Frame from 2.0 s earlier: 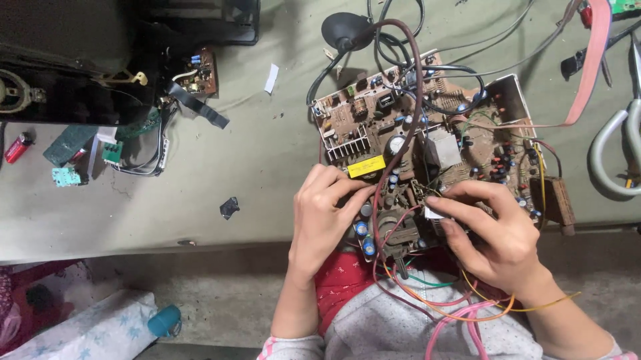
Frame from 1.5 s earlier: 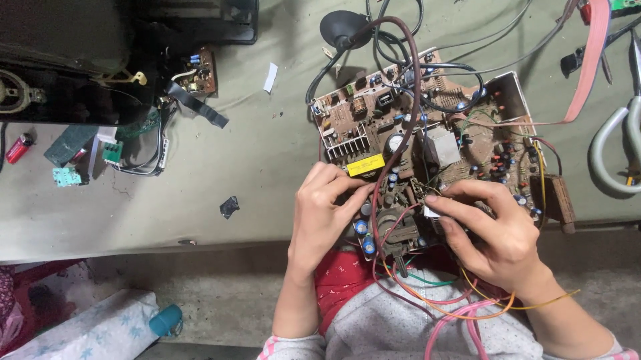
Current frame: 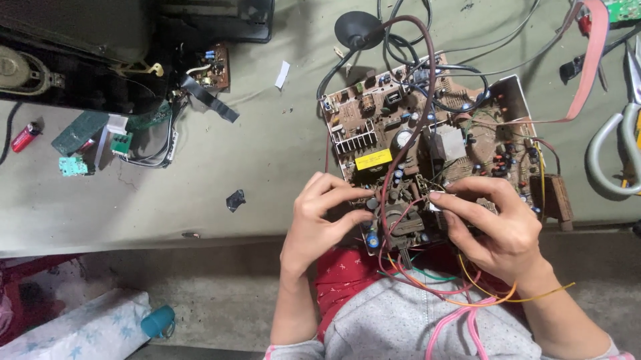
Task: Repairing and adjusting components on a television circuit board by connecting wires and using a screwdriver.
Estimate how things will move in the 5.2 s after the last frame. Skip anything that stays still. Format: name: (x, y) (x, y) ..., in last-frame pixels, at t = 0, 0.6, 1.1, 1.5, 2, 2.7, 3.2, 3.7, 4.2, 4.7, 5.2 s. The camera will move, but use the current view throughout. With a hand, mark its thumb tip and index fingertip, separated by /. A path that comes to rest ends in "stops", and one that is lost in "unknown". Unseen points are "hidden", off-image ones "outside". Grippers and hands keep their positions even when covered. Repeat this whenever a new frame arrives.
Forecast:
left hand: (370, 218)/(368, 193) (368, 215)/(369, 197) (363, 198)/(364, 185) (378, 189)/(344, 136) (390, 192)/(363, 106) (382, 186)/(363, 137) (380, 185)/(354, 157) (381, 185)/(355, 155) (379, 181)/(356, 154) (377, 181)/(354, 157) (381, 187)/(361, 150)

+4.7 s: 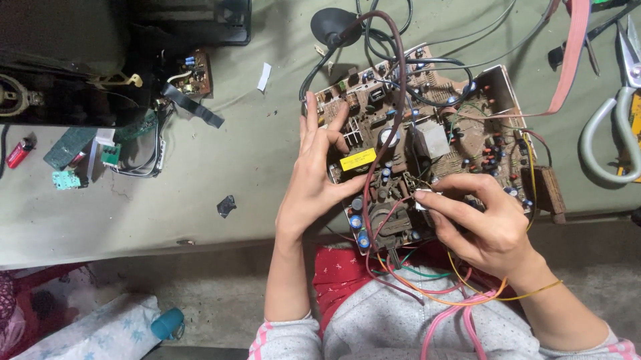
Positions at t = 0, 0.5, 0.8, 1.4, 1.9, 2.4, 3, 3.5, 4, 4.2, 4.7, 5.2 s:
left hand: (366, 180)/(340, 158) (370, 186)/(346, 150) (374, 190)/(348, 149) (374, 186)/(347, 151) (359, 185)/(348, 156) (383, 192)/(371, 170) (392, 163)/(388, 164) (392, 171)/(386, 163) (398, 160)/(389, 161) (397, 161)/(390, 158) (327, 248)/(348, 191) (356, 255)/(366, 183)
right hand: (436, 214)/(421, 195) (436, 214)/(421, 195) (436, 216)/(421, 195) (437, 216)/(421, 195) (434, 213)/(421, 195) (429, 213)/(415, 193) (431, 215)/(417, 195) (433, 217)/(419, 197) (431, 216)/(418, 196) (433, 215)/(419, 195) (430, 228)/(407, 200) (396, 250)/(390, 186)

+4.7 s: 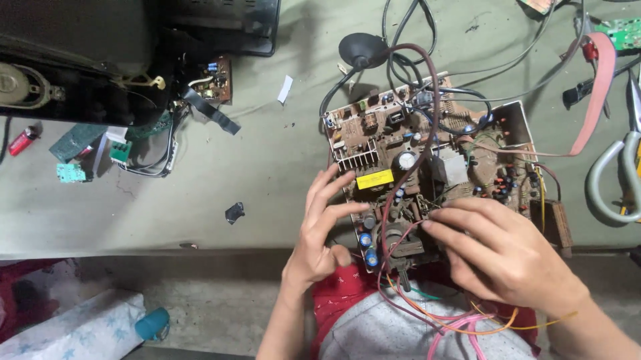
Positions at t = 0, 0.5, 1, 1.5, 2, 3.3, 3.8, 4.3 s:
left hand: (350, 264)/(368, 207) (374, 272)/(385, 200) (370, 280)/(389, 208) (367, 278)/(385, 206) (353, 273)/(381, 208) (355, 269)/(379, 205) (350, 261)/(379, 202) (355, 264)/(378, 201)
right hand: (450, 250)/(429, 221) (411, 269)/(409, 205) (418, 271)/(409, 212) (416, 274)/(411, 216) (412, 268)/(407, 212) (414, 268)/(396, 211) (406, 266)/(398, 205) (404, 251)/(400, 205)

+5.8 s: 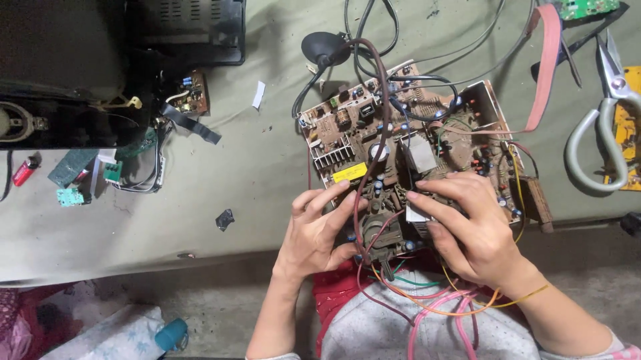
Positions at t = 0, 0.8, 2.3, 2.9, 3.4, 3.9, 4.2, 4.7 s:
bunch of orange, red and green wires: (415, 294) (415, 294) outside (293, 225) (270, 275) (296, 285) (308, 288) (414, 273)
left hand: (368, 245)/(357, 193) (335, 265)/(324, 215) (358, 352)/(355, 359) (314, 215)/(310, 192) (315, 241)/(306, 259) (347, 282)/(359, 275) (373, 270)/(374, 260) (316, 288)/(396, 245)
right hand: (427, 224)/(413, 195) (482, 221)/(481, 200) (520, 304)/(507, 286) (579, 250)/outside (427, 277)/(419, 264) (414, 267)/(413, 248) (416, 262)/(417, 239) (419, 258)/(412, 238)

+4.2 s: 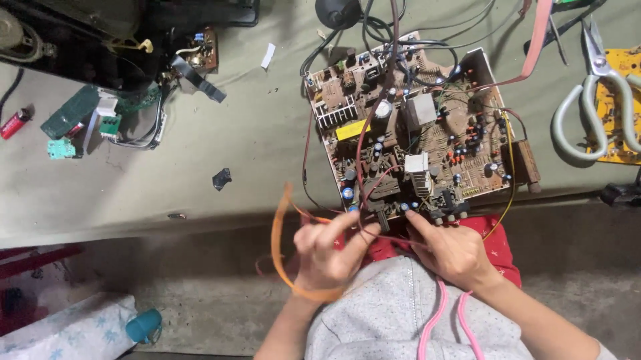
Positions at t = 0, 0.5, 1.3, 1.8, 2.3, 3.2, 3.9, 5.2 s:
bunch of orange, red and green wires: (311, 250) (413, 236) (417, 252) stops
left hand: (373, 235)/(375, 223) (316, 254)/(396, 212) (339, 237)/(400, 208) (385, 230)/(393, 222) (383, 232)/(395, 224) (390, 230)/(402, 213) (389, 233)/(396, 227) (386, 233)/(404, 217)
right hand: (414, 235)/(416, 209) (417, 231)/(411, 209) (419, 234)/(412, 204) (413, 241)/(407, 221) (416, 242)/(399, 213) (420, 231)/(409, 211) (425, 245)/(413, 221) (417, 245)/(410, 213)

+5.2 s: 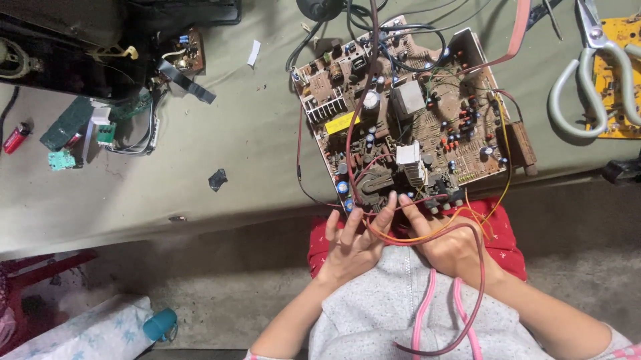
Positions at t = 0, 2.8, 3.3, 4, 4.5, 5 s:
left hand: (380, 223)/(397, 205) (404, 268)/(358, 176) (341, 198)/(341, 176) (385, 236)/(369, 207) (384, 239)/(362, 209) (386, 240)/(363, 210)
right hand: (414, 233)/(404, 201) (548, 354)/(520, 350) (434, 174)/(431, 139) (423, 171)/(421, 141) (428, 166)/(425, 140) (431, 168)/(424, 142)

